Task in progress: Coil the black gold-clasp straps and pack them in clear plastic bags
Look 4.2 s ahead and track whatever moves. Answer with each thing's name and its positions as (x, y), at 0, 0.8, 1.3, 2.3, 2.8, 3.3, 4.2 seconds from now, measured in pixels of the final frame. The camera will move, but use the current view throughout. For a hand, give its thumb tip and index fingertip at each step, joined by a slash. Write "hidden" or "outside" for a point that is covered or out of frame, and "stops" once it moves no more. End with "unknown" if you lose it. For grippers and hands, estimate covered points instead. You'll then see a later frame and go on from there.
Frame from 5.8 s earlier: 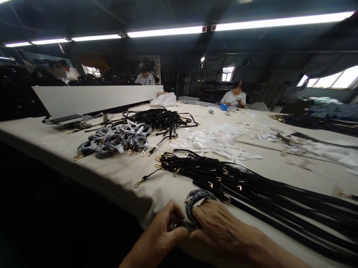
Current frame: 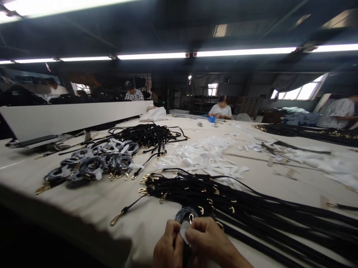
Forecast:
coiled black strap in clear plastic: (186, 220) (182, 221) (182, 220) (186, 224) (171, 230) (155, 235) (128, 161)
left hand: (178, 231)/(182, 236) (182, 238)/(185, 244) (181, 239)/(190, 241) (188, 234)/(190, 242) unknown
right hand: (186, 236)/(191, 242) (187, 230)/(189, 238) (189, 227)/(184, 229) (185, 207)/(189, 212) unknown

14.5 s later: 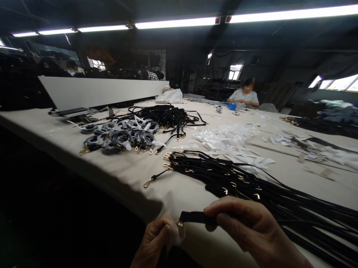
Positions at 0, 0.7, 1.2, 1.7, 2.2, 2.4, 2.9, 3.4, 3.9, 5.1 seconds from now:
black strap with gold clasps: (197, 217) (192, 226) (187, 227) (177, 238) (176, 236) (177, 237) (170, 250) (169, 240) (172, 231) (165, 252)
clear plastic sleeve bag: (174, 226) (178, 238) (173, 239) (172, 238) (162, 239) (166, 239) (170, 240) (167, 230) (167, 228) hidden
left hand: (172, 223)/(176, 242) (174, 226)/(177, 241) (165, 227)/(171, 236) (171, 235)/(172, 240) (160, 233)/(159, 238) (167, 234)/(161, 237) (168, 231)/(166, 237) (168, 230)/(165, 244) (163, 234)/(168, 240) (158, 237)/(164, 243)
right hand: (213, 215)/(204, 216) (201, 216)/(195, 220) (198, 224)/(191, 224) (184, 234)/(177, 233) (188, 240)/(191, 246) (190, 247)/(187, 247) (184, 256)/(170, 256) (178, 248)/(173, 244) (177, 234)/(173, 229) (174, 260)/(172, 263)

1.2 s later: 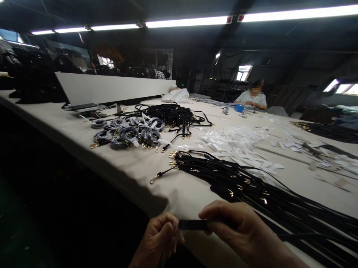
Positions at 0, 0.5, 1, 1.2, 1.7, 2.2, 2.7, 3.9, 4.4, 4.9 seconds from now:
black strap with gold clasps: (193, 225) (182, 235) (181, 232) (182, 234) (175, 245) (173, 236) (177, 228) (170, 247) (166, 244) (168, 244)
clear plastic sleeve bag: (178, 234) (177, 234) (167, 234) (171, 235) (175, 236) (172, 226) (172, 224) hidden (146, 219) (148, 223)
left hand: (171, 222)/(176, 232) (176, 231)/(177, 236) (165, 228)/(165, 233) (172, 229)/(166, 232) (173, 227)/(170, 232) (173, 226)/(169, 239) (168, 229)/(172, 235) (163, 231)/(169, 238) (150, 234)/(155, 239) (154, 237)/(161, 237)
right hand: (205, 222)/(198, 221) (190, 231)/(183, 229) (194, 237)/(196, 243) (195, 244)/(192, 244) (189, 253)/(174, 251) (182, 245)/(177, 240) (181, 231)/(177, 226) (177, 256)/(176, 258) (176, 234)/(168, 261) (175, 254)/(175, 241)

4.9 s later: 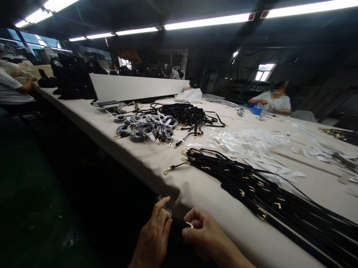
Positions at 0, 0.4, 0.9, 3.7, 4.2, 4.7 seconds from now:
black strap with gold clasps: (179, 226) (176, 227) (172, 225) (128, 105) (121, 82) (169, 119)
clear plastic sleeve bag: (163, 205) (168, 216) hidden (132, 172) (115, 121) (170, 105)
left hand: (167, 217)/(173, 218) (167, 224)/(172, 225) (165, 227)/(172, 221) (137, 148)/(137, 153) outside unknown
right hand: (185, 234)/(185, 225) (177, 226)/(177, 224) (174, 245)/(178, 245) unknown

